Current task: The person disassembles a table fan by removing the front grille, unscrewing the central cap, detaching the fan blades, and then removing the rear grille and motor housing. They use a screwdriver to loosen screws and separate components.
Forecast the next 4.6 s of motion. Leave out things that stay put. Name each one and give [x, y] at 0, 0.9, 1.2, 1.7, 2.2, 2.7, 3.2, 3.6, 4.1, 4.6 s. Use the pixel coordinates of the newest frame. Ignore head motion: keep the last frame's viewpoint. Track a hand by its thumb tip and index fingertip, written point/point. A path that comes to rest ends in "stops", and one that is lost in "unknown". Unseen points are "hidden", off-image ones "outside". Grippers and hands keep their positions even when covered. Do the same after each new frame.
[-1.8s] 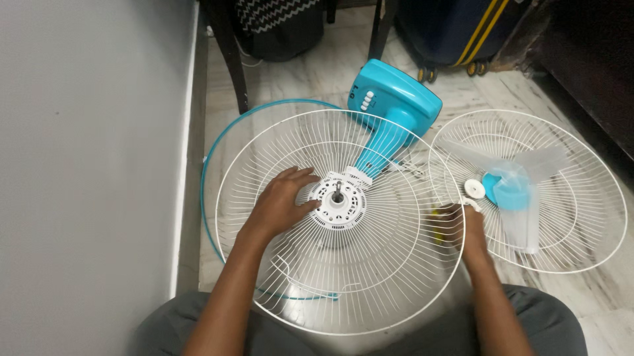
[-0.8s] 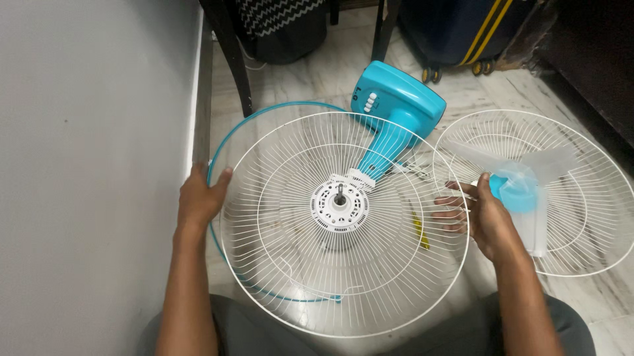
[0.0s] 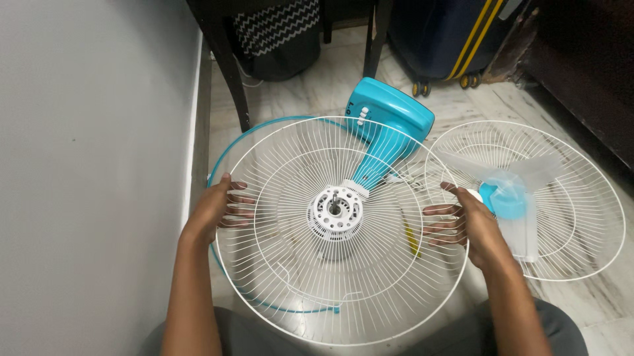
white wire rear grille with open hub: [338, 216] [395, 179] [488, 132] [546, 157] [538, 184] [530, 188] [525, 190] stops
turquoise fan body with white motor: [375, 166] [375, 166] [375, 166] [378, 157] [376, 158] [379, 158] [378, 158] [376, 155] [375, 165] [385, 187]
yellow screwdriver: [410, 236] [410, 236] [410, 236] [410, 236] [410, 236] [410, 236] [410, 236] [410, 236] [414, 209] [413, 206]
left hand: [224, 175]/[245, 189] [255, 158]/[279, 163] [307, 175]/[305, 184] [331, 191]/[333, 185] [344, 200]/[330, 188] [348, 203]/[333, 187] [353, 208]/[333, 190] [367, 226]/[329, 182] [344, 236]/[321, 182] [318, 250]/[331, 190]
right hand: [462, 188]/[441, 186] [559, 182]/[532, 169] [624, 196]/[606, 182] outside/[623, 235] [617, 253]/[605, 245] [592, 247]/[582, 242] [577, 226]/[628, 246] [420, 217]/[422, 211] [406, 213]/[412, 213] [404, 211]/[403, 195]

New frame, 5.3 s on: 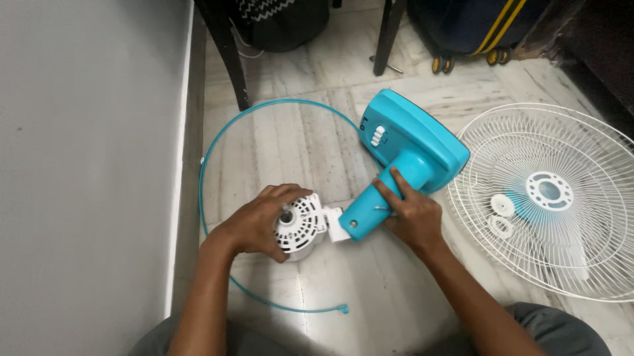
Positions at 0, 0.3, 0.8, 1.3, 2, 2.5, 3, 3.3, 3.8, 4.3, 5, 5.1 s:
turquoise fan body with white motor: [380, 199] [377, 206] [398, 206] [399, 207] [401, 218] [401, 229] [410, 219] [406, 217] [407, 219] stops
yellow screwdriver: [384, 209] [387, 216] [406, 215] [403, 214] [372, 216] [369, 226] [359, 224] [355, 223] [353, 223] [348, 222] [336, 225] [337, 226]
left hand: [278, 263]/[308, 196] [278, 254]/[298, 188] [300, 242]/[318, 184] [308, 244]/[322, 185] [315, 262]/[313, 192] [321, 281]/[323, 207] [305, 225]/[328, 207] [305, 225]/[329, 207] [303, 228]/[327, 209] [304, 225]/[329, 207] stops
right hand: [387, 216]/[376, 182] [393, 218]/[387, 186] [409, 219]/[410, 189] [401, 228]/[415, 192] [375, 227]/[378, 211] [368, 232]/[369, 220] [359, 227]/[359, 222] [356, 226]/[357, 220] [352, 226]/[354, 221] [346, 224]/[349, 220] [338, 237]/[331, 227] [335, 236]/[332, 227]

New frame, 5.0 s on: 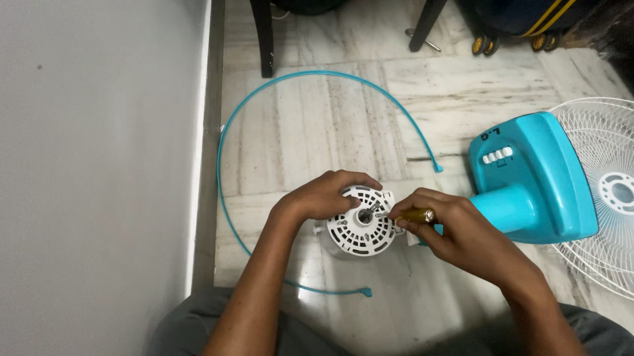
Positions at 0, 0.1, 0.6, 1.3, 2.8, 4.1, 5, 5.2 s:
right hand: [402, 227]/[393, 215] [400, 226]/[394, 216] [400, 207]/[408, 199] [410, 217]/[399, 181] [394, 221]/[396, 190] [402, 215]/[418, 192] [397, 222]/[404, 193] [398, 217]/[411, 194]

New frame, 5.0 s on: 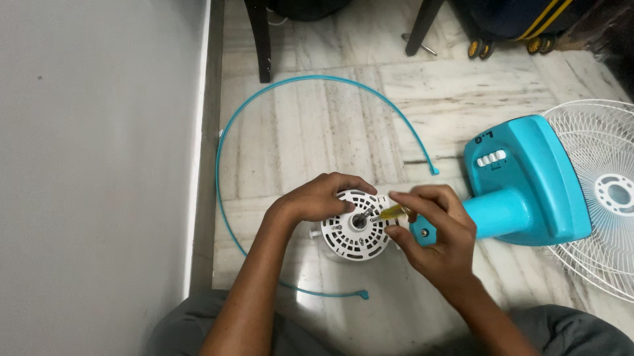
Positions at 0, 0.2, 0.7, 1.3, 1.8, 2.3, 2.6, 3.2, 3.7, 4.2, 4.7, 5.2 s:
right hand: [390, 223]/[395, 194] [390, 218]/[402, 196] [400, 213]/[404, 194] [402, 209]/[418, 195] [399, 221]/[387, 201] [394, 216]/[411, 192] [403, 213]/[406, 194] [384, 221]/[400, 206] [398, 216]/[387, 191] [396, 215]/[402, 193] [401, 218]/[415, 193] [397, 225]/[396, 202]

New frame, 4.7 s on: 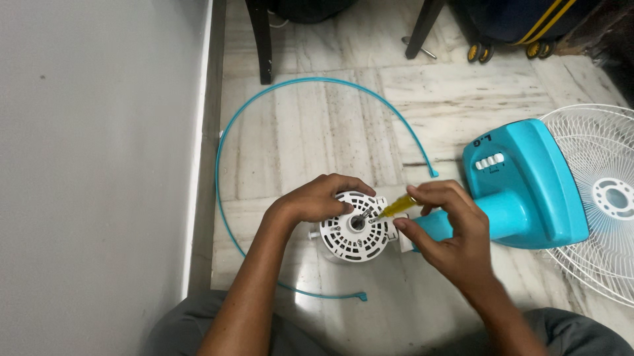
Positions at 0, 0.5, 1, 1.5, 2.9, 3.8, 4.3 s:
left hand: [349, 214]/[373, 196] [348, 214]/[373, 195] [347, 213]/[372, 195] [348, 214]/[371, 195] [348, 213]/[373, 195] [346, 213]/[372, 195] [356, 233]/[374, 206]
right hand: [401, 219]/[415, 194] [397, 226]/[396, 203] [390, 221]/[406, 205] [413, 210]/[405, 199] [401, 216]/[411, 197] [387, 226]/[412, 204] [398, 221]/[410, 204]

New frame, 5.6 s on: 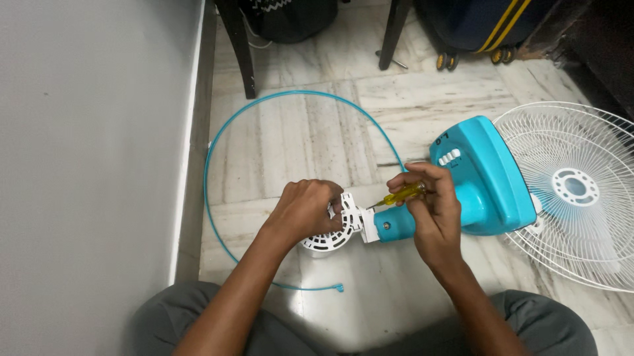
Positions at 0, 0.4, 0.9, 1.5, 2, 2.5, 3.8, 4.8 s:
yellow screwdriver: [400, 196] [399, 200] [386, 201] [366, 204] [361, 208] [361, 206] [352, 205] [348, 207]
left hand: [331, 218]/[330, 212] [339, 222]/[333, 212] [330, 251]/[344, 192] [328, 259]/[339, 201] stops
right hand: [413, 197]/[410, 168] [408, 199]/[402, 168] [378, 204]/[386, 177] [374, 207]/[380, 192] [365, 212]/[371, 195] [365, 211]/[370, 193] [356, 208]/[352, 191] [354, 213]/[354, 192]

